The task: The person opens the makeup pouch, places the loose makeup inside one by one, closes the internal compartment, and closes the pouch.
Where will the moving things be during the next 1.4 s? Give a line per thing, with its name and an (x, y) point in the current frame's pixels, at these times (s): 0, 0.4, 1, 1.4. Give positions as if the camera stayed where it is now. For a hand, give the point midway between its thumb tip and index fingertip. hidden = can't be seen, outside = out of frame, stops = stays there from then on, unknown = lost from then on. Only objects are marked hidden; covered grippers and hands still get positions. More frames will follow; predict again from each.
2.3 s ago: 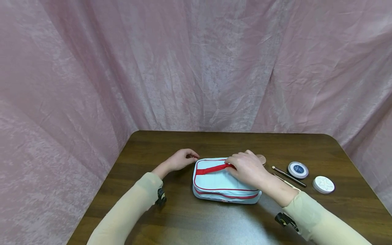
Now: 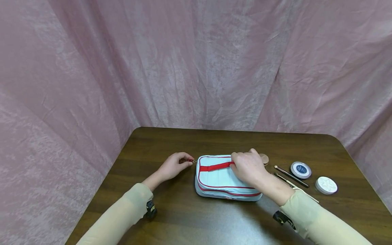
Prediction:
left hand: (191, 161) (190, 164) (188, 167) (187, 170)

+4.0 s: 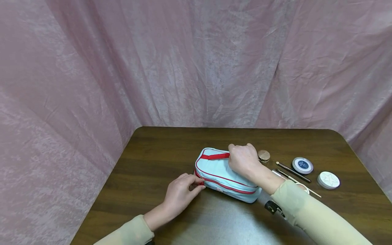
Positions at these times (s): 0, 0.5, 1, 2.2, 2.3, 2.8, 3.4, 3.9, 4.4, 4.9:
light blue makeup pouch with red trim and handle: (228, 175) (228, 174) (229, 172) (229, 170) (228, 170) (228, 170) (223, 165) stops
left hand: (202, 185) (215, 188) (226, 193) (210, 178) (210, 178) (208, 178) stops
right hand: (232, 155) (233, 155) (231, 154) (236, 153) (237, 156) (238, 173) (236, 180) (224, 186) (224, 183) (225, 181)

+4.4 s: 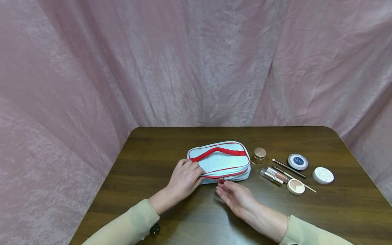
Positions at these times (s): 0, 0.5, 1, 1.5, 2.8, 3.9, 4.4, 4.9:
right hand: (221, 181) (222, 179) (221, 182) (223, 179) (245, 173) (253, 165) stops

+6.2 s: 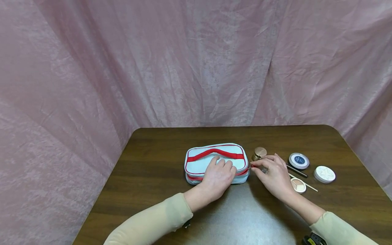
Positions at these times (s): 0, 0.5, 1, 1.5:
right hand: (250, 166) (250, 163) (250, 158) (250, 156)

